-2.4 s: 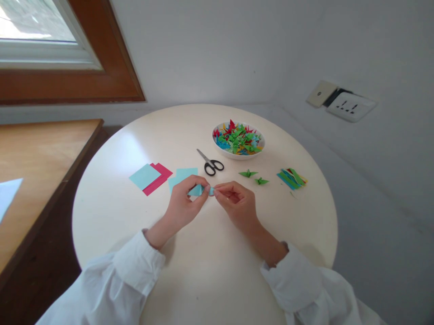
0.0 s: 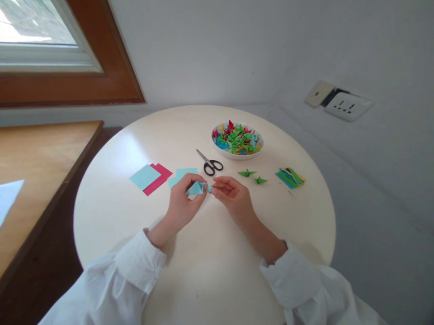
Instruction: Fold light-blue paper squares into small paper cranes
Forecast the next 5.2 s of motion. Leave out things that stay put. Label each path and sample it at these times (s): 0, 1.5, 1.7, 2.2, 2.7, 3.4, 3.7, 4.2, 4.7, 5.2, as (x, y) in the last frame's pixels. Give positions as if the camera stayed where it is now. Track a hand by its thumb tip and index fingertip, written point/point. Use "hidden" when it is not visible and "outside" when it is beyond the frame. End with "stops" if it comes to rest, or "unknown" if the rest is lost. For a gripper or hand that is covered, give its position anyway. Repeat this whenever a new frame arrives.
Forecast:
partly folded light-blue paper crane: (201, 189) (208, 184) (210, 184) (213, 183) (213, 183) (212, 182) (212, 181) (212, 179) (212, 181) (215, 187)
right hand: (211, 190)/(215, 181) (214, 187)/(215, 190) (213, 187)/(214, 187) (217, 186)/(215, 187) (217, 185)/(214, 185) (217, 186)/(209, 184) (215, 187)/(207, 183) (214, 187)/(205, 181) (217, 188)/(210, 181) (220, 189)/(224, 189)

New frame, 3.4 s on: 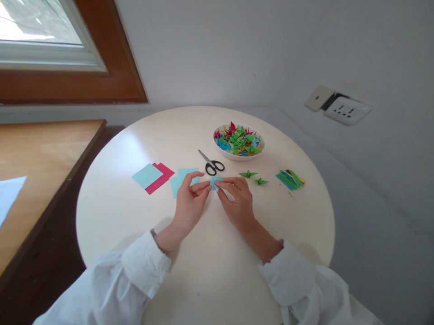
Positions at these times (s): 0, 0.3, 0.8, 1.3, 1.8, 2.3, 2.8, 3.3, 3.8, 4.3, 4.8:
partly folded light-blue paper crane: (214, 182) (214, 181) (215, 179) (214, 180) (217, 187) (219, 190) (219, 190) (217, 190) stops
left hand: (212, 187)/(203, 176) (211, 186)/(203, 176) (215, 185)/(203, 176) (212, 186)/(203, 175) (211, 192)/(211, 178) (211, 192)/(213, 178) (210, 192)/(211, 177) (215, 193)/(216, 190) (217, 193)/(218, 193) (216, 191)/(216, 191) (219, 190)/(215, 186)
right hand: (219, 186)/(212, 184) (217, 187)/(209, 183) (216, 187)/(207, 181) (219, 188)/(212, 181) (222, 189)/(226, 189) (224, 191)/(227, 193) (225, 190)/(225, 190) (222, 192)/(221, 192) stops

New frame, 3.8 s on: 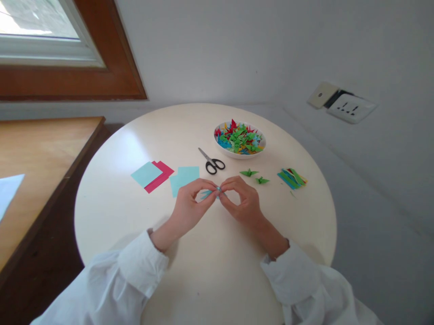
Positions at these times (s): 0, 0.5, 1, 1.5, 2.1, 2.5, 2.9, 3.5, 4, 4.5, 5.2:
left hand: (217, 192)/(218, 192) (216, 191)/(217, 191) (219, 189)/(215, 185) (219, 188)/(214, 188) (216, 186)/(210, 186) (217, 187)/(212, 183) (217, 187)/(216, 188) (216, 186)/(215, 188) (217, 186)/(213, 188) stops

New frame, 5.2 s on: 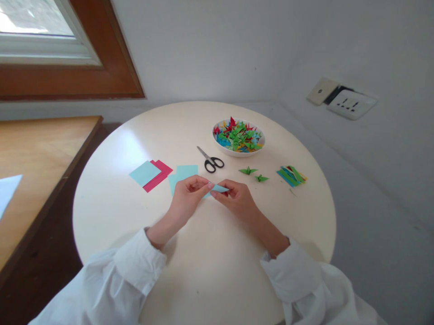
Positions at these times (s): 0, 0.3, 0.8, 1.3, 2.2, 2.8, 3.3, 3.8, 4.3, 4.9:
partly folded light-blue paper crane: (216, 189) (216, 187) (219, 180) (219, 180) (216, 187) stops
right hand: (212, 192)/(213, 195) (212, 191)/(216, 194) (217, 184)/(223, 190) (218, 182)/(221, 189) (213, 190)/(216, 197) (216, 184)/(223, 193) (218, 185)/(222, 171) (216, 189)/(216, 183) (217, 187)/(218, 182) (216, 188)/(218, 185)

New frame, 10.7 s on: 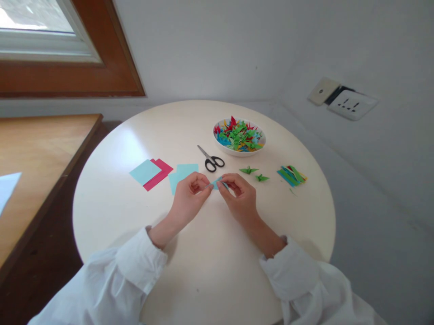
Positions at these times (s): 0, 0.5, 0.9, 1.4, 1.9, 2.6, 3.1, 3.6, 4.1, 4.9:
left hand: (215, 185)/(208, 186) (210, 183)/(205, 182) (210, 186)/(212, 177) (212, 184)/(213, 181) (211, 183)/(211, 182) stops

